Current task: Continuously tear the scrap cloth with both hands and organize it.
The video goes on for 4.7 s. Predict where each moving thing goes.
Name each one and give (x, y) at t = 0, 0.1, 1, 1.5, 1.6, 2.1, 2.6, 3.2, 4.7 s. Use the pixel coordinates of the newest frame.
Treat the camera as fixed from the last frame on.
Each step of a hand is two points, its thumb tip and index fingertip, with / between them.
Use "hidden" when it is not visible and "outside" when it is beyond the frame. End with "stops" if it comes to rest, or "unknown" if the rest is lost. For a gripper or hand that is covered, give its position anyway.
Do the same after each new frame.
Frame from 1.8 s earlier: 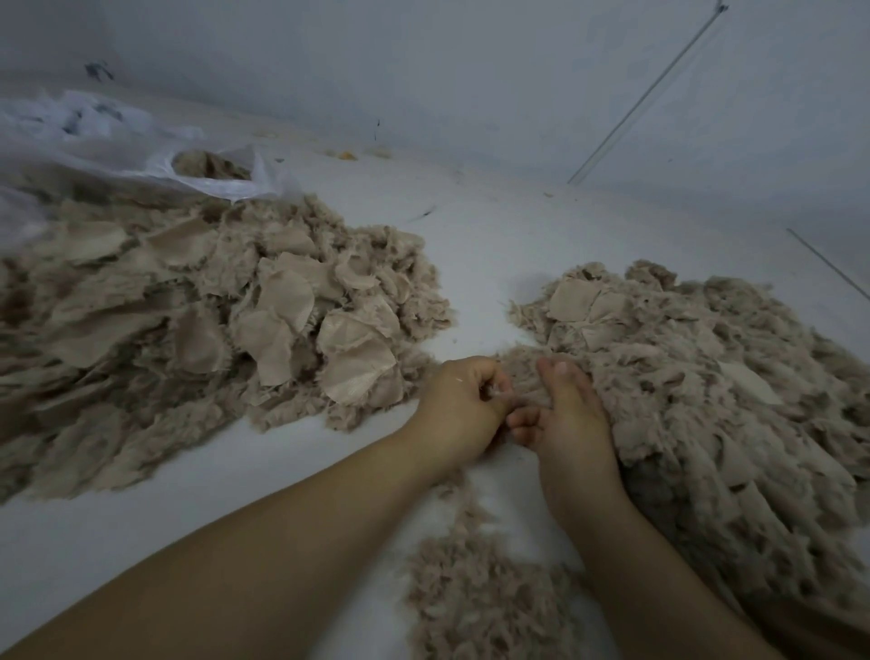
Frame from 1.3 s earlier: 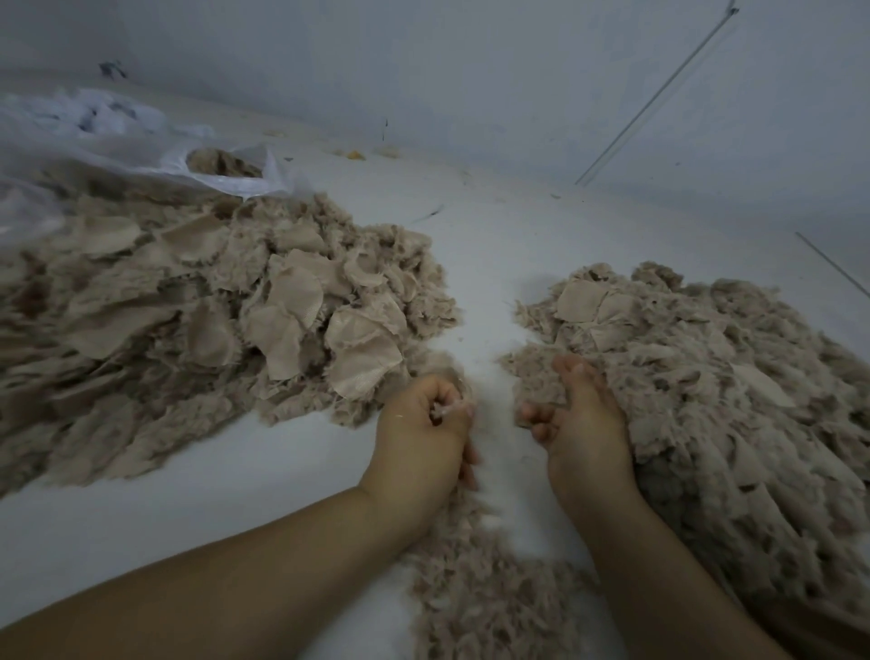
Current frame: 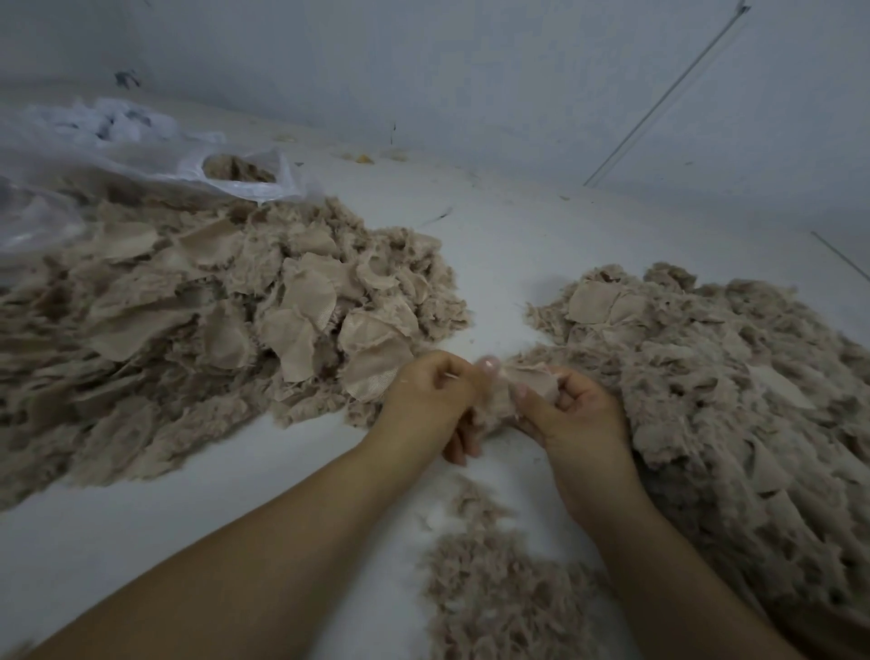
beige cloth scrap: (518, 391) (511, 393) (526, 388) (510, 386) (519, 391) (507, 388) (499, 388) (551, 387) hidden
left hand: (491, 365)/(479, 391) (500, 392)/(478, 401) (447, 356)/(452, 383) (462, 378)/(470, 393) (486, 410)/(496, 425) (494, 390)/(492, 415) (475, 380)/(477, 417) (548, 395)/(568, 364) (506, 409)/(491, 407)
right hand: (514, 383)/(515, 378) (520, 381)/(520, 380) (536, 372)/(523, 415) (530, 371)/(504, 382) (535, 367)/(510, 397) (528, 366)/(504, 401) (520, 380)/(511, 391) (584, 363)/(554, 357) (546, 373)/(535, 363)

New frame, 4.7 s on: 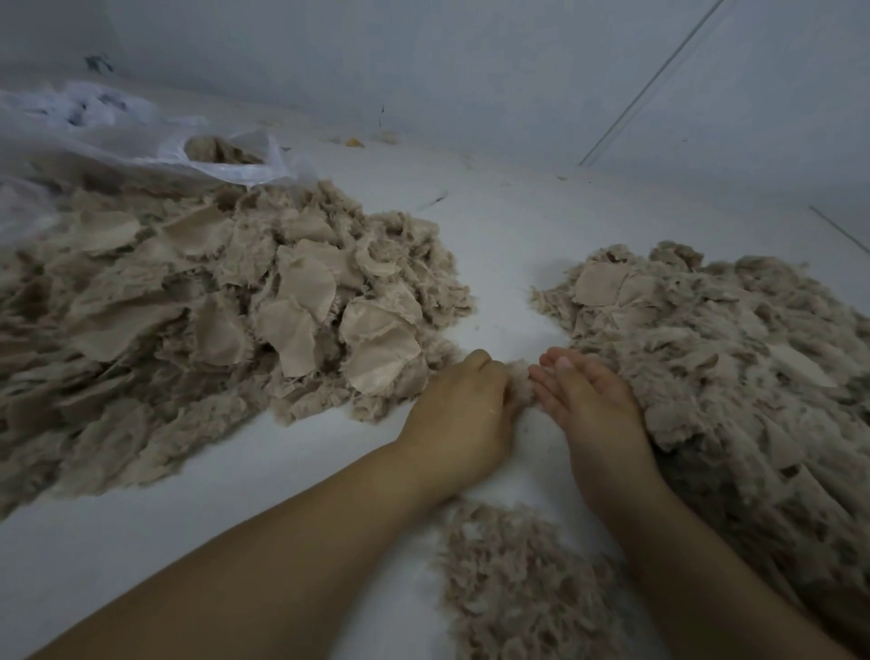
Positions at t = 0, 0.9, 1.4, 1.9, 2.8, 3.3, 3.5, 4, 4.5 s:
beige cloth scrap: (519, 381) (507, 379) (517, 407) (493, 403) (454, 359) (445, 364) (446, 358) (486, 401) (490, 397)
left hand: (519, 398)/(503, 396) (482, 375)/(483, 400) (513, 397)/(502, 407) (486, 379)/(498, 354) (415, 332)/(420, 325) (411, 318)/(415, 313) (413, 317)/(412, 310) (479, 356)/(479, 350) (496, 350)/(485, 336)
right hand: (558, 359)/(546, 349) (546, 363)/(537, 351) (511, 380)/(510, 353) (509, 396)/(502, 374) (562, 409)/(548, 409) (560, 418)/(550, 423) (554, 418)/(549, 427) (527, 377)/(501, 394) (500, 385)/(511, 419)

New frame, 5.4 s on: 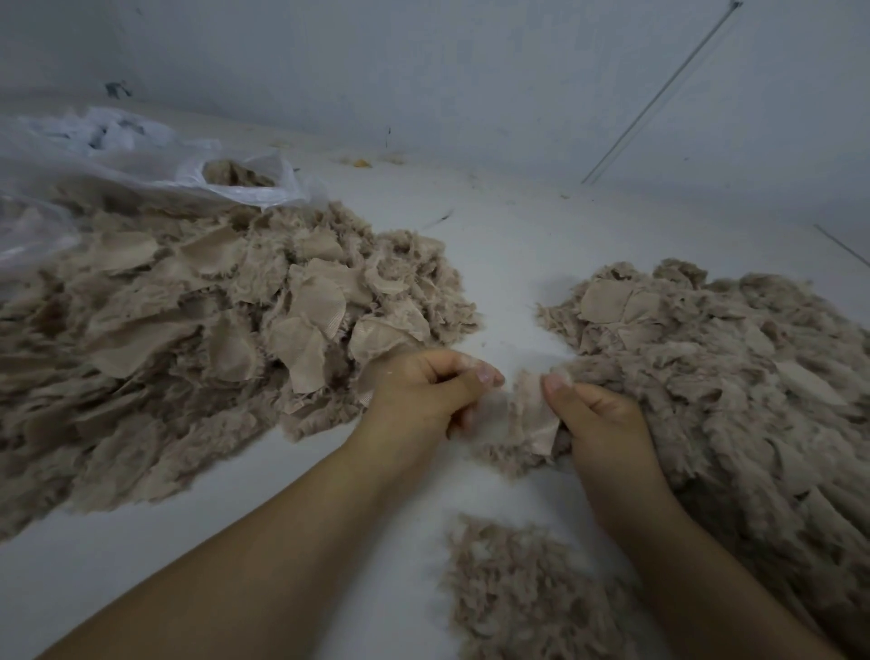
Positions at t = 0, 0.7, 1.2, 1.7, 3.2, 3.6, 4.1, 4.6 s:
beige cloth scrap: (534, 412) (524, 402) (527, 397) (525, 397) (381, 298) stops
beige cloth scrap: (511, 453) (511, 453) (511, 453) (511, 453) (533, 418) (516, 417) (532, 419) (522, 424)
left hand: (492, 377)/(500, 387) (505, 376)/(486, 426) (510, 417)/(482, 436) (533, 410)/(490, 436) (518, 394)/(518, 412) (497, 376)/(495, 394) (504, 393)/(496, 415) (492, 362)/(482, 406)
right hand: (548, 371)/(544, 425) (531, 380)/(541, 435) (543, 374)/(537, 416) (529, 390)/(531, 425) (562, 368)/(541, 362) (529, 394)/(534, 409) (544, 379)/(536, 403) (535, 380)/(522, 402)

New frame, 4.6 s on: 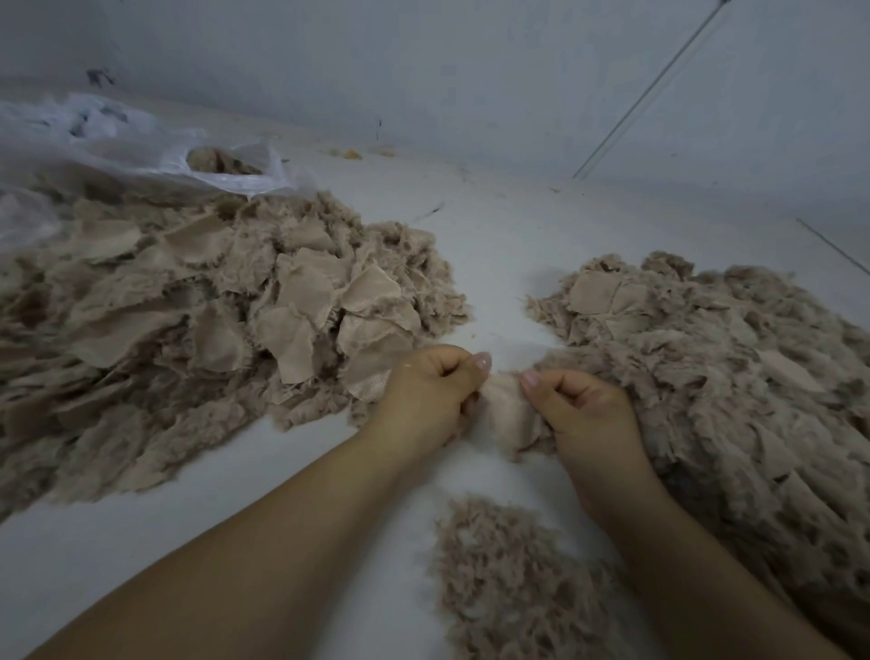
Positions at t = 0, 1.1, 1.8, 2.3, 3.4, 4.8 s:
beige cloth scrap: (510, 411) (524, 392) (510, 383) (517, 386) (512, 387) (520, 419)
left hand: (481, 352)/(471, 395) (530, 430)/(485, 440) (528, 411)/(518, 422) (533, 406)/(495, 407) (545, 435)/(499, 468) (509, 413)/(517, 424)
right hand: (524, 369)/(511, 391) (542, 361)/(521, 385) (536, 368)/(521, 377) (541, 364)/(528, 378) (531, 371)/(526, 383) (568, 363)/(552, 350)

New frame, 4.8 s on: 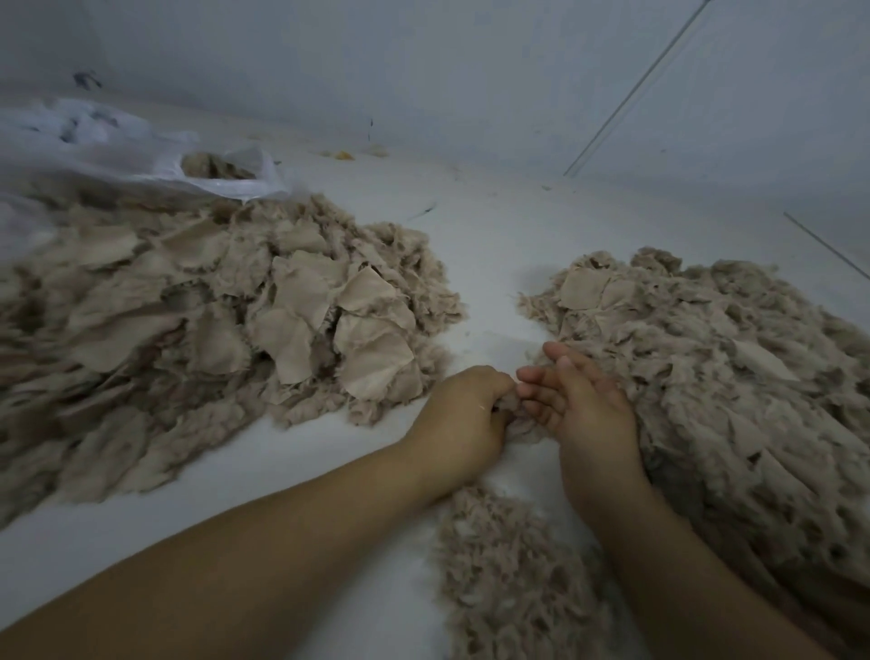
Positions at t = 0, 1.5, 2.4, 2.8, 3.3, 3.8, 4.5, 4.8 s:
beige cloth scrap: hidden (500, 413) (493, 396) (490, 400) (490, 399) (483, 412) (489, 392) (489, 396)
left hand: (503, 407)/(511, 417) (476, 370)/(483, 387) (468, 352)/(467, 397) (476, 363)/(483, 385) (492, 379)/(475, 384) (487, 363)/(478, 397) (493, 421)/(450, 464) (498, 386)/(469, 415)
right hand: (559, 358)/(543, 345) (494, 382)/(487, 372) (486, 378)/(488, 389) (490, 372)/(483, 387) (496, 388)/(498, 379) (489, 385)/(488, 395) (505, 368)/(500, 381) (502, 369)/(496, 383)

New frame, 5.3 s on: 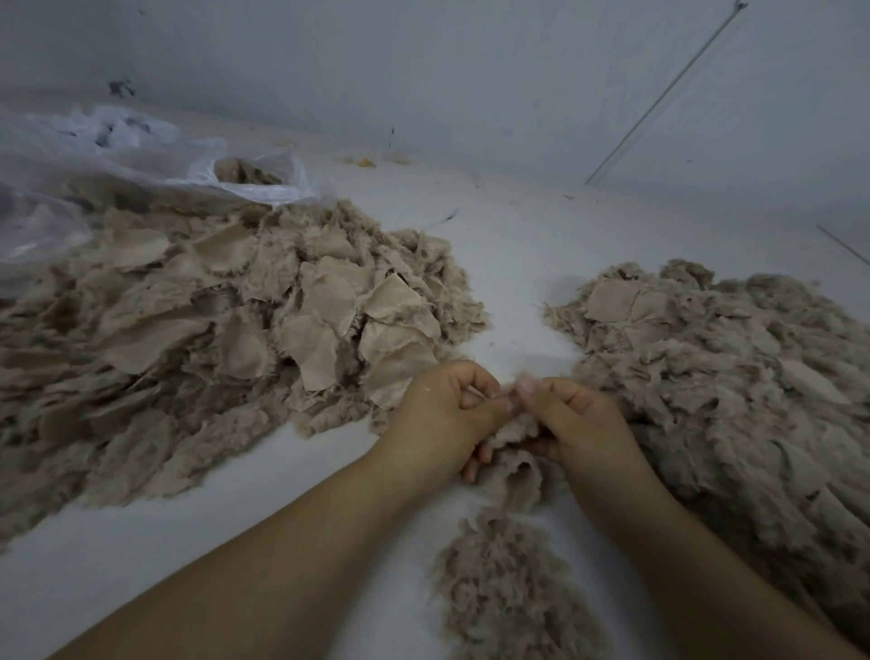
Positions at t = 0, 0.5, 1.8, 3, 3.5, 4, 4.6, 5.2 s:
beige cloth scrap: (517, 419) (445, 376) hidden hidden hidden hidden hidden hidden
beige cloth scrap: (517, 480) (517, 480) (517, 480) (556, 447) (544, 440) (522, 448) (522, 448) (519, 432)
beige cloth scrap: hidden hidden (501, 425) (549, 374) (531, 399) (527, 398) (517, 391) hidden
left hand: (511, 394)/(497, 410) (425, 334)/(431, 342) (486, 358)/(490, 381) (436, 345)/(439, 358) (520, 419)/(546, 382) (504, 382)/(505, 378) (485, 362)/(489, 379) (482, 398)/(504, 398)
right hand: (518, 379)/(502, 412) (533, 384)/(521, 397) (518, 392)/(509, 371) (562, 373)/(567, 390) (535, 368)/(517, 414) (540, 376)/(504, 378) (542, 369)/(504, 396) (515, 404)/(519, 382)

